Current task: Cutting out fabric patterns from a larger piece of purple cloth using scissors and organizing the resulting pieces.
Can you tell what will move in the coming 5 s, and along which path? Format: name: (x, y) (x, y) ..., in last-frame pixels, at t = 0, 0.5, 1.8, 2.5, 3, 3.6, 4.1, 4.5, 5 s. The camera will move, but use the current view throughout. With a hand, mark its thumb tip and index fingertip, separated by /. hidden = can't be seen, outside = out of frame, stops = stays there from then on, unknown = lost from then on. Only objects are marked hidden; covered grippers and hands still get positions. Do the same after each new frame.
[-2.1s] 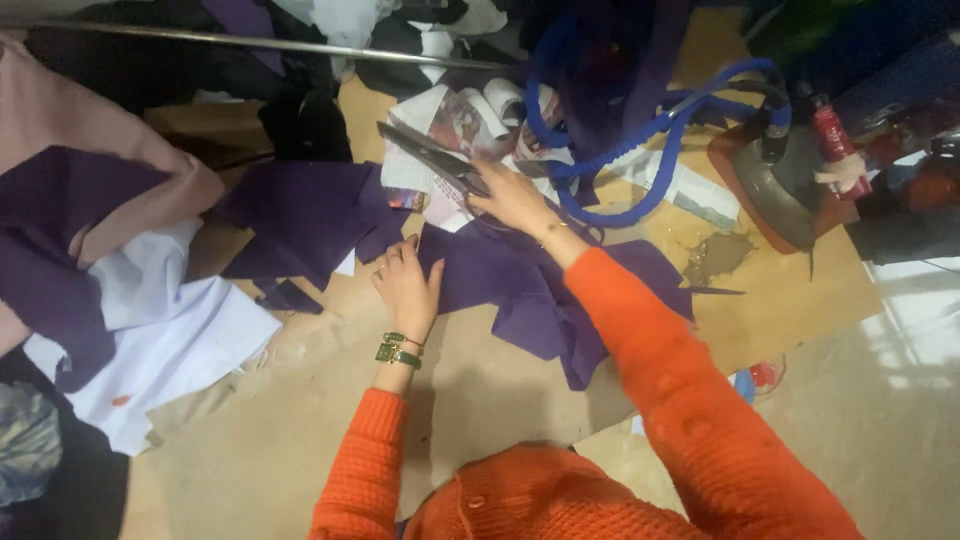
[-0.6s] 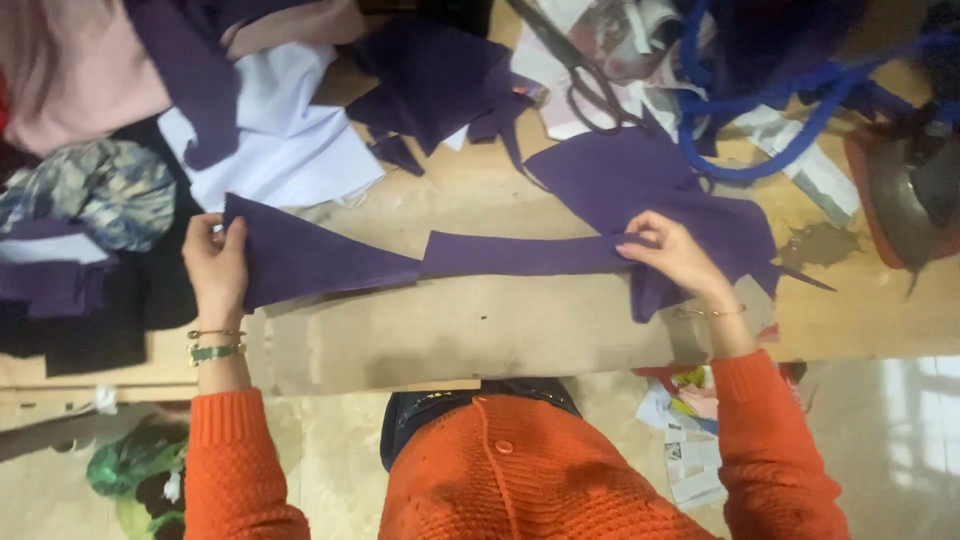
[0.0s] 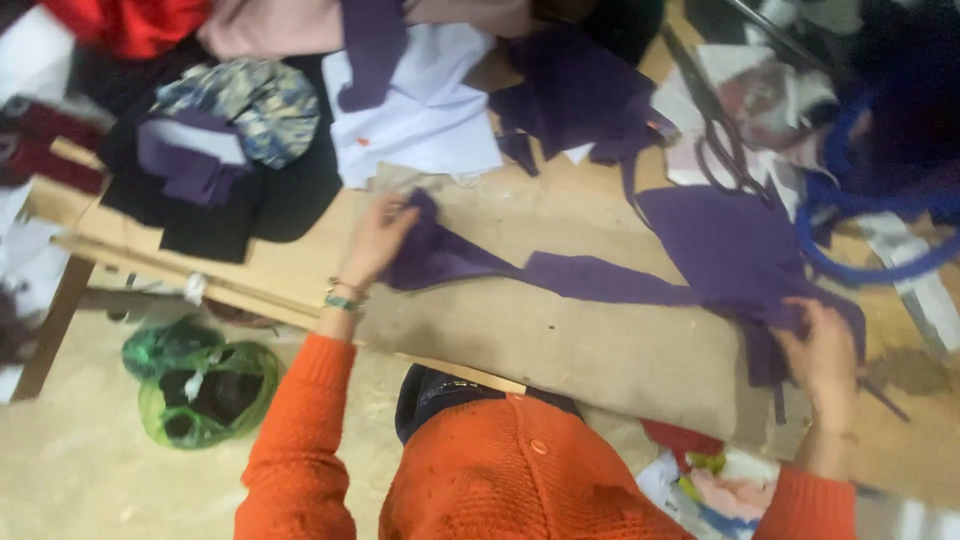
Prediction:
long purple cloth with wide end: (660, 285) (642, 287) (584, 279) (584, 279) (584, 279) (584, 279) (584, 279) (593, 286) (751, 280)
stack of small purple and white pieces: (192, 158) (192, 158) (172, 158) (219, 158) (229, 173) (230, 148) (179, 134) (193, 143) (193, 143)
left hand: (412, 212)/(408, 204) (273, 183)/(260, 174) (164, 199)/(150, 190) (224, 158)/(212, 149) (248, 194)/(247, 177) (238, 167)/(198, 122) (192, 137)/(110, 118) (460, 281)/(447, 238) (561, 176)/(557, 160)
right hand: (777, 330)/(782, 301) (595, 296)/(609, 266) (593, 287)/(609, 263) (592, 286)/(607, 262) (592, 286)/(606, 263) (591, 283)/(606, 261) (595, 287)/(611, 267) (612, 290)/(626, 280) (880, 351)/(920, 343)

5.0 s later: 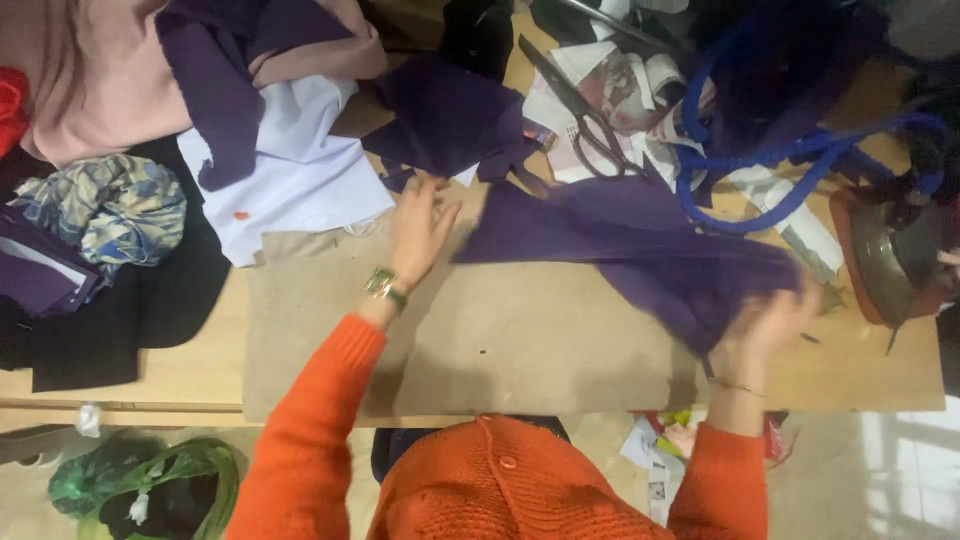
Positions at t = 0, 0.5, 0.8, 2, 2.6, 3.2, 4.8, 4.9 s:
long purple cloth with wide end: (660, 255) (645, 238) (640, 237) (614, 177) (619, 200) (610, 210) stops
purple scrap with thin tail: (447, 117) (455, 100) (373, 73) (616, 141) (570, 172) hidden hidden hidden
purple band with white interfacing: hidden hidden hidden hidden (735, 142) (710, 116) (423, 194) (413, 186)
tapered purple fabric panel: hidden hidden hidden hidden hidden hidden outside (667, 53)
left hand: (455, 207)/(446, 192) (430, 123)/(423, 126) (334, 32)/(335, 43) (644, 205)/(647, 203) (596, 249)/(612, 226) (598, 222)/(606, 200) (413, 184)/(400, 155) (462, 201)/(453, 169)
right hand: (776, 296)/(806, 280) (738, 262)/(749, 232) (704, 247)/(715, 229) (663, 150)/(658, 106) (745, 109)/(772, 124) (743, 106)/(746, 83) outside outside/(664, 11)

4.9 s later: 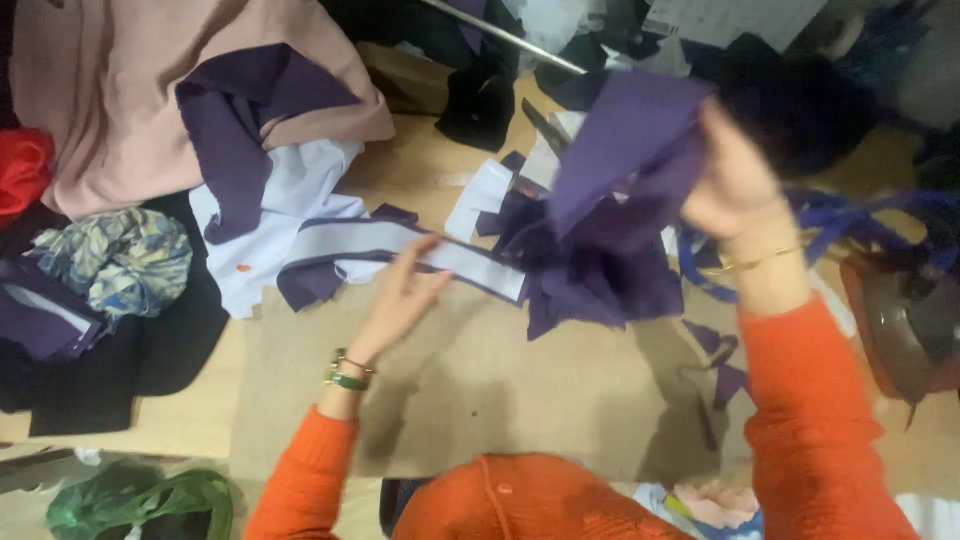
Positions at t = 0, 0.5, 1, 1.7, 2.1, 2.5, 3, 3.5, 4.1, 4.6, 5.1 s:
long purple cloth with wide end: (600, 285) (600, 285) (600, 285) (600, 285) (600, 285) (600, 285) (600, 285) (609, 276) (742, 326) (824, 384) (885, 344)
purple scrap with thin tail: hidden hidden hidden hidden hidden hidden hidden hidden (557, 281) (475, 257) (319, 269)
tapered purple fabric panel: (630, 158) (484, 383) (438, 377) (431, 389) (437, 392) (414, 392) stops
small crumpled purple scrap: hidden hidden hidden hidden hidden (565, 294) (546, 441) (487, 415) (481, 390) stops
left hand: (441, 272)/(435, 237) (431, 346)/(426, 336) (323, 368)/(323, 329) (297, 416)/(285, 389) (414, 406)/(396, 369) (490, 378)/(495, 349) (542, 374)/(555, 367) (518, 380)/(523, 363) (548, 322)/(541, 314) (448, 254)/(455, 260) (274, 304)/(276, 297)
right hand: (705, 96)/(639, 101) (532, 404)/(507, 345) (591, 376)/(593, 346) (617, 397)/(624, 397) (630, 354)/(651, 338) (550, 361)/(553, 356) (677, 433)/(638, 431) (568, 284)/(614, 247) (838, 366)/(871, 353) (951, 402)/outside outside

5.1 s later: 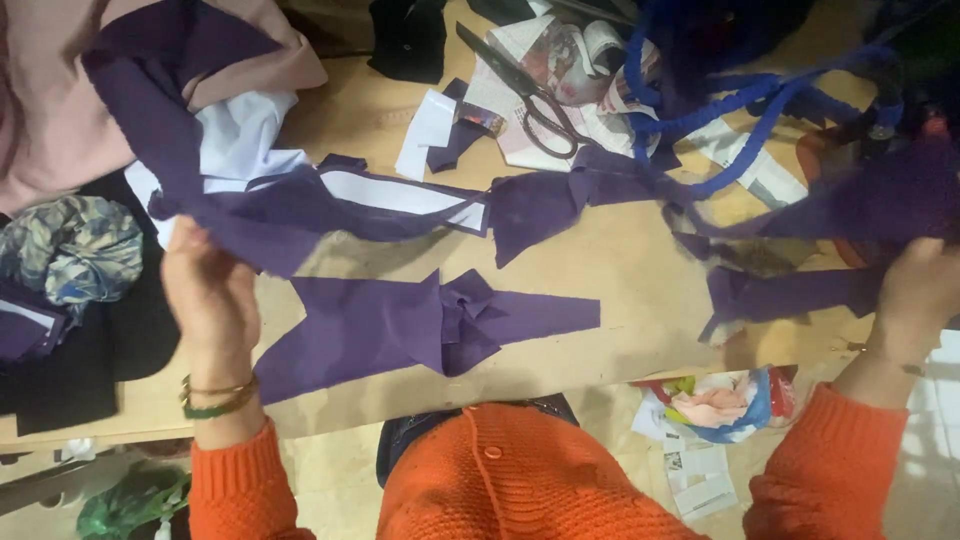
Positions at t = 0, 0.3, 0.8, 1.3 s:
long purple cloth with wide end: (840, 210) (857, 225) (794, 236) (801, 170)
purple scrap with thin tail: (270, 218) (457, 138) (560, 91) (560, 91)
left hand: (213, 235)/(214, 228) (431, 130)/(429, 128) (715, 266)/(703, 243) (602, 150)/(586, 188)
right hand: (938, 234)/(921, 245) (957, 237)/outside (930, 197)/(932, 155) (913, 216)/(922, 164)

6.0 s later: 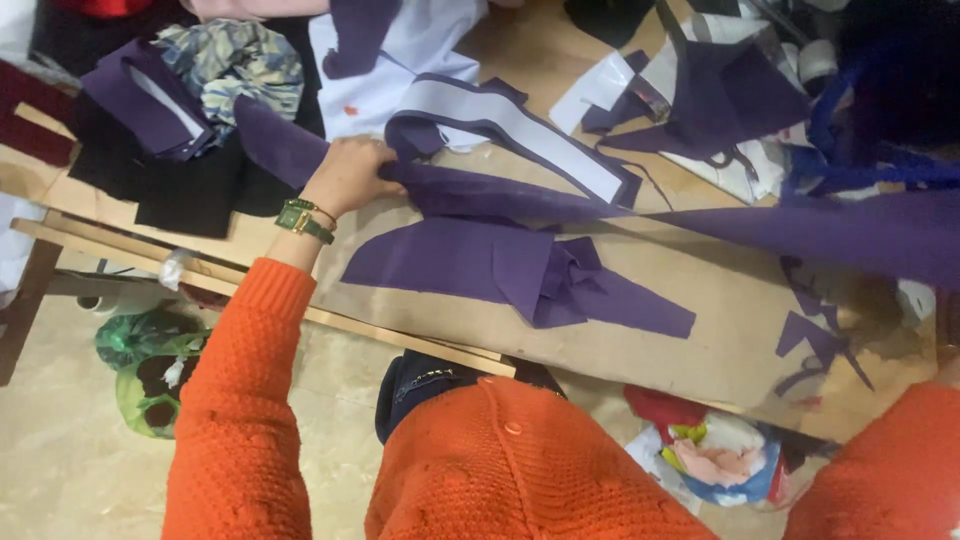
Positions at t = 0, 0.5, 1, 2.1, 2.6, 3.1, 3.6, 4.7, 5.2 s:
long purple cloth with wide end: (735, 228) (711, 259) (731, 268) (726, 263) (726, 263) (726, 263) (726, 263) (726, 263) (746, 256)
purple band with white interfacing: (502, 117) (502, 117) (512, 123) (669, 277) (400, 221) (160, 132) (173, 138) stops
left hand: (400, 189)/(395, 166) (429, 187)/(418, 190) (432, 202)/(436, 195) (492, 179)/(503, 158) (422, 223)/(436, 215) (113, 113)/(105, 88) (148, 143)/(152, 139) (455, 285)/(447, 247) (453, 220)/(453, 212)

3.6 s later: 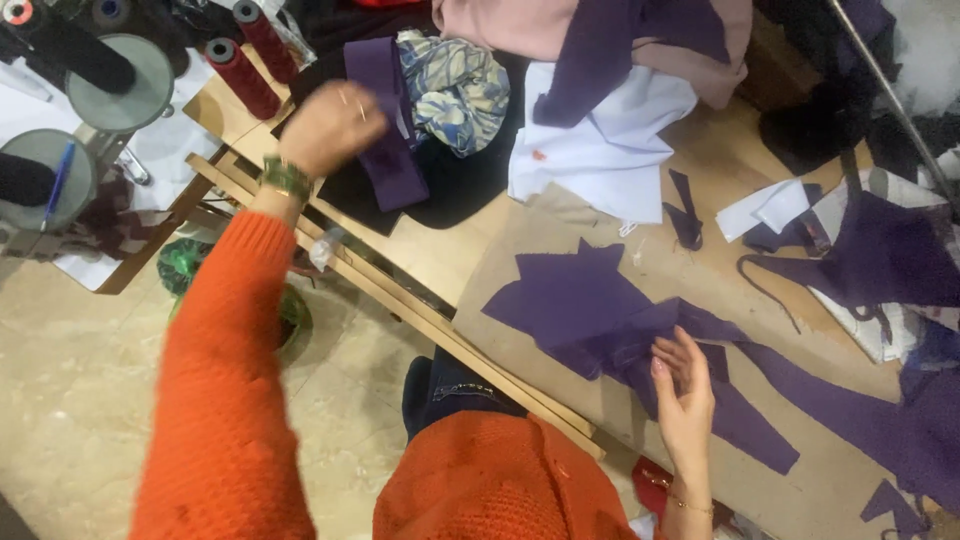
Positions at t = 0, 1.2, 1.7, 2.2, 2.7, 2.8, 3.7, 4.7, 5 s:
long purple cloth with wide end: (840, 413) (840, 413) (904, 419) (935, 432) outside outside outside (815, 343) (786, 332)
tapered purple fabric panel: (622, 342) (622, 342) (622, 342) (622, 342) (622, 342) (622, 342) (642, 342) (784, 402) (702, 355)
small crumpled purple scrap: (648, 360) (648, 360) (648, 360) (648, 360) (652, 353) (648, 350) outside hidden hidden
left hand: (371, 126)/(379, 125) (602, 346)/(599, 306) (634, 291)/(632, 282) unknown
right hand: (661, 362)/(678, 330) (749, 392)/(768, 378) (735, 415)/(750, 392) (761, 424)/(771, 400) (668, 371)/(702, 339) (672, 367)/(676, 355) (769, 420)/(791, 402) (686, 389)/(707, 340) (722, 408)/(725, 379)

